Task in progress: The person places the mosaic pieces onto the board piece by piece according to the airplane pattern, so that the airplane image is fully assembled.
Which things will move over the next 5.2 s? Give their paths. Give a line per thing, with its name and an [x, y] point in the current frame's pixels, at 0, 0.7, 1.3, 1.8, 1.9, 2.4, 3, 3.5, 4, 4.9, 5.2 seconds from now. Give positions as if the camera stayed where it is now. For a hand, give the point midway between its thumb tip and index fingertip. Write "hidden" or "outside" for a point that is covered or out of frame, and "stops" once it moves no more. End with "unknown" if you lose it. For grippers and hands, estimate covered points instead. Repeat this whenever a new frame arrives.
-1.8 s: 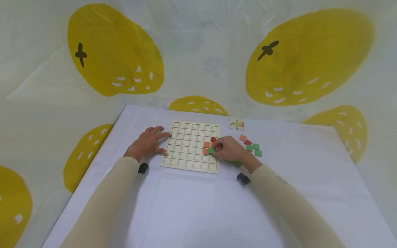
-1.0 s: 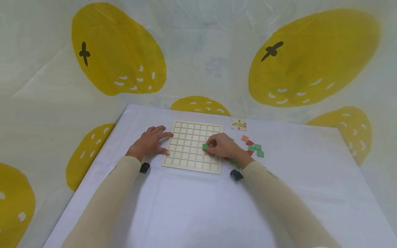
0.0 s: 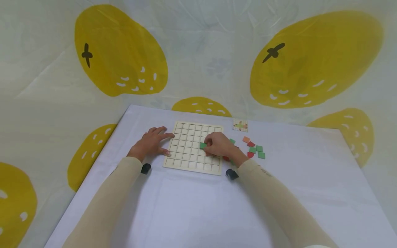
green square mosaic tile: [241, 166] [241, 166] [241, 166] [241, 166] [241, 166] [241, 166] [241, 166] [239, 166] [236, 165] [225, 163] [222, 161]
right hand: [208, 147] [207, 147] [208, 146] [207, 146] [208, 145] [227, 150] [246, 166] [244, 168] [241, 168] [230, 164] [227, 163]

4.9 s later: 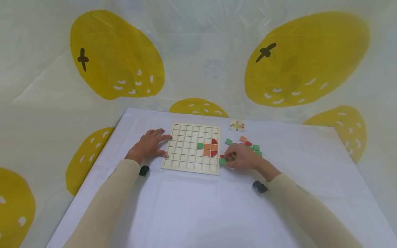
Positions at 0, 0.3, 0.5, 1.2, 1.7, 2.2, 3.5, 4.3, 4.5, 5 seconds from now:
green square mosaic tile: [223, 162] [220, 160] [217, 160] [211, 157] [206, 155] [203, 154] [199, 152] stops
right hand: [227, 164] [224, 162] [222, 161] [216, 160] [211, 158] [208, 156] [204, 154] [209, 153] [220, 155] [237, 160]

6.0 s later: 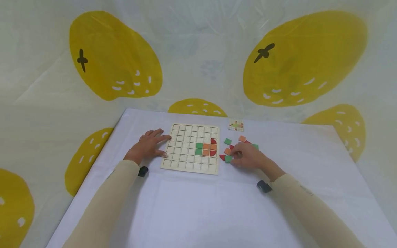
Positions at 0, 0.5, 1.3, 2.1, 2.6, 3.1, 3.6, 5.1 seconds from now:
green square mosaic tile: [228, 158] [223, 157] [213, 154] [204, 150] [200, 149] [198, 148] [196, 147] [192, 145]
right hand: [233, 160] [229, 159] [217, 155] [209, 153] [205, 151] [203, 150] [200, 150] [197, 146]

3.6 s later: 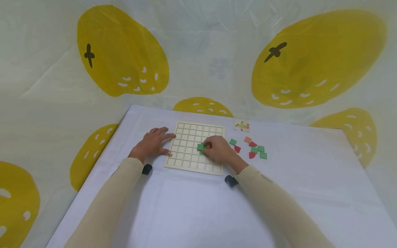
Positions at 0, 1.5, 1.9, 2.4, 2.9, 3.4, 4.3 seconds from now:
right hand: [205, 149] [202, 146] [202, 145] [202, 145] [210, 143] [237, 147] [270, 157]

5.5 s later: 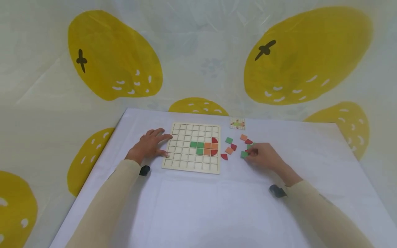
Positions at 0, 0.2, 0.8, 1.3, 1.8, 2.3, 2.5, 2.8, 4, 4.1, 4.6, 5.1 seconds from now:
green square mosaic tile: [244, 155] [239, 155] [226, 153] [218, 153] [207, 151] [200, 151] [199, 150] [195, 150] [188, 148] [187, 148] [187, 146] [186, 144]
right hand: [250, 157] [245, 157] [232, 156] [222, 155] [213, 155] [206, 153] [204, 152] [200, 153] [192, 150] [192, 150] [192, 148] [191, 146]

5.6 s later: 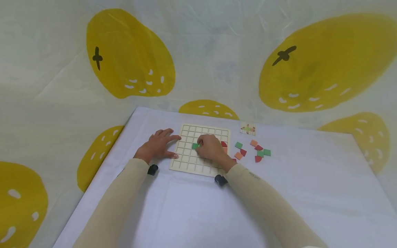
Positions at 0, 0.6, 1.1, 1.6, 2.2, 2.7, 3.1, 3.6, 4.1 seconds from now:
right hand: [201, 147] [219, 145] [246, 148] [269, 150] [272, 153] [271, 153] [274, 153] [273, 153] [267, 154]

